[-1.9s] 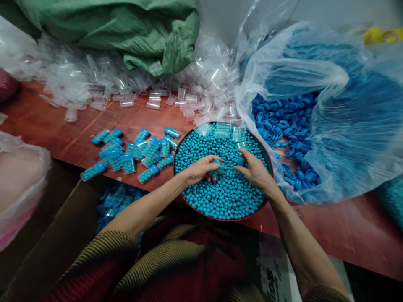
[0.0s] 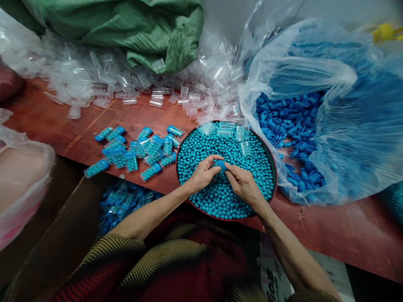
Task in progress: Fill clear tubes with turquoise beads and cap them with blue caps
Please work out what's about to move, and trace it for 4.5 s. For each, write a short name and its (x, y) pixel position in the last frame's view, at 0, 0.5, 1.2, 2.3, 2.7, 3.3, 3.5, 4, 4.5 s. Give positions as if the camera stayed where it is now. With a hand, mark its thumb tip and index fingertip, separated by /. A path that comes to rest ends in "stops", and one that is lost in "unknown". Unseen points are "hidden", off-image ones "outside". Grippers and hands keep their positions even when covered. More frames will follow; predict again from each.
clear tube of turquoise beads: (217, 171) (220, 171) (224, 178) hidden hidden hidden hidden hidden hidden
bunch of capped bead tubes: (155, 154) (155, 154) (155, 154) (147, 151) (126, 167) hidden hidden hidden hidden
left hand: (223, 168)/(224, 160) (227, 172)/(228, 157) (229, 175)/(230, 168) (182, 141)/(182, 137) (153, 170)/(155, 164) (167, 179)/(174, 171) (153, 181)/(157, 177) (185, 158)/(180, 144) (175, 133)/(178, 129)
right hand: (227, 173)/(219, 166) (231, 168)/(232, 152) (213, 184)/(229, 159) (222, 180)/(220, 172) (227, 178)/(222, 171) (238, 148)/(242, 138) (235, 154)/(233, 144) (208, 189)/(202, 180) (220, 160)/(215, 153)

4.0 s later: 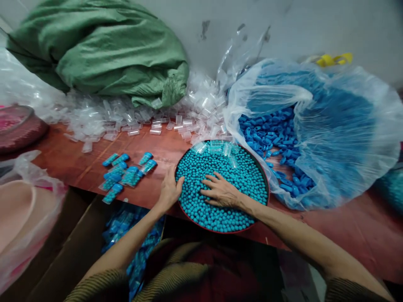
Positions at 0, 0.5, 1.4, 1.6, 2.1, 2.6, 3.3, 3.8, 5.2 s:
bunch of empty clear tubes: hidden hidden (172, 122) (172, 122) (187, 123) (198, 126) (221, 133) (210, 144) (213, 143)
left hand: (183, 177)/(178, 164) (174, 155)/(175, 151) (133, 117)/(129, 118) (141, 117)/(138, 118) (179, 110)/(178, 111) unknown
right hand: (207, 204)/(201, 196) (213, 175)/(208, 169) (224, 163)/(218, 159) (223, 161)/(218, 158) (223, 161)/(219, 159) (226, 157)/(222, 155) (226, 159)/(223, 154) (228, 159)/(226, 156) (217, 178)/(218, 172)

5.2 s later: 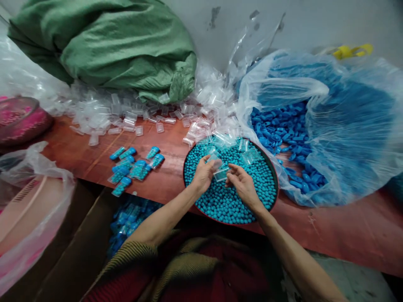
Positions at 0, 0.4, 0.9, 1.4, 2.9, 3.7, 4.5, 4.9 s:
clear tube of turquoise beads: (221, 174) (229, 172) (225, 179) hidden hidden hidden (224, 184) (212, 178)
left hand: (217, 160)/(213, 157) (219, 168)/(224, 165) (225, 184)/(229, 174) (220, 188)/(221, 180) (220, 191)/(223, 176) (221, 194)/(226, 175) (222, 194)/(226, 172) (227, 191)/(229, 169)
right hand: (228, 172)/(228, 166) (234, 170)/(237, 167) (227, 183)/(223, 179) (243, 161)/(243, 154) (254, 157)/(254, 154) (247, 159)/(243, 148) (226, 172)/(220, 164) (223, 176)/(222, 165)

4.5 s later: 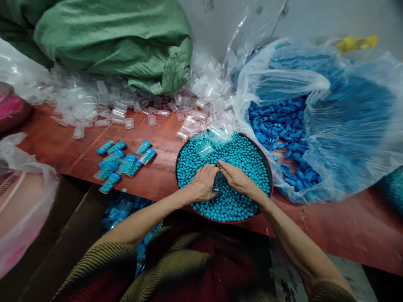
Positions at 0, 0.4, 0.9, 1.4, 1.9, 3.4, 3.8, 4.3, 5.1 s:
clear tube of turquoise beads: (217, 181) (205, 175) (192, 168) hidden hidden hidden hidden (210, 165) (208, 176)
left hand: (216, 191)/(221, 169) (220, 188)/(224, 166) (193, 176)/(191, 154) (202, 183)/(204, 165) (212, 182)/(211, 164) unknown
right hand: (220, 169)/(214, 160) (217, 174)/(216, 162) (194, 203)/(187, 196) (215, 175)/(212, 171) (236, 145)/(233, 148) (222, 152)/(213, 148) (206, 158)/(205, 153) (221, 156)/(215, 150) (268, 121)/(264, 118)

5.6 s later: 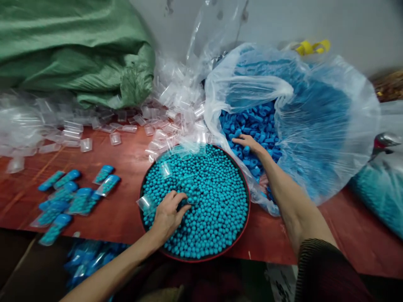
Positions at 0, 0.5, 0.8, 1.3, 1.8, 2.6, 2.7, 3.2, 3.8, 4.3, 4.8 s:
clear tube of turquoise beads: (184, 201) (185, 201) (186, 201) (185, 202) (187, 203) (183, 199) (185, 199) (182, 207) (179, 212) (181, 214) (183, 224)
blue cap: hidden (224, 158) (223, 164) (209, 177) (212, 186) (203, 198) (197, 195) (189, 200) (183, 205) (186, 206) (183, 211)
left hand: (188, 204)/(187, 200) (190, 205)/(188, 201) (190, 206)/(189, 201) (190, 206)/(188, 201) (190, 207)/(191, 200) (185, 204)/(187, 199) (186, 205)/(188, 199) (188, 211)/(189, 189) (186, 210)/(188, 196) (187, 216)/(187, 191) (186, 216)/(187, 204)
right hand: (231, 139)/(232, 141) (226, 164)/(224, 158) (230, 165)/(227, 161) (212, 177)/(211, 171) (213, 191)/(214, 182) (209, 200)/(202, 196) (204, 200)/(199, 196) (194, 203)/(193, 203) (193, 216)/(189, 209) (187, 217)/(187, 198) (176, 230)/(184, 201)

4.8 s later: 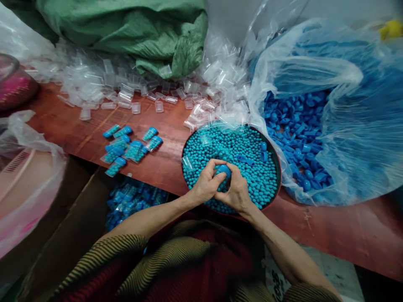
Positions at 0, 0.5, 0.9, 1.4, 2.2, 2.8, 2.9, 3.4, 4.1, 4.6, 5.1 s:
clear tube of turquoise beads: (222, 180) (161, 166) (149, 152) (156, 151) (156, 151) (156, 151) (156, 151) (156, 151) (156, 151) (156, 151) hidden
blue cap: (223, 170) (164, 157) (156, 148) (161, 149) (161, 149) (161, 149) (161, 149) (161, 149) (161, 149) (161, 149) hidden
clear tube of turquoise beads: hidden (224, 168) (225, 166) (221, 170) (219, 169) (218, 169) (219, 170) (218, 174) (224, 176) (222, 179) (166, 151)
blue cap: hidden (249, 161) (249, 161) (249, 161) (255, 157) (224, 164) (225, 167) (220, 170) (224, 166) (222, 170) (172, 146)
left hand: (227, 174)/(226, 166) (168, 162)/(166, 152) (163, 154)/(161, 144) (222, 172)/(226, 168) (224, 167)/(224, 165) (225, 170)/(226, 163) (226, 172)/(226, 161) (224, 173)/(225, 165) (226, 174)/(228, 156) (225, 174)/(225, 166) (175, 151)/(174, 140)
right hand: (212, 186)/(224, 163) (224, 175)/(225, 163) (229, 169)/(229, 170) (229, 176)/(226, 174) (244, 157)/(247, 158) (231, 170)/(224, 162) (230, 171)/(221, 164) (229, 176)/(220, 169) (216, 181)/(224, 157) (210, 183)/(222, 162) (227, 167)/(226, 157)

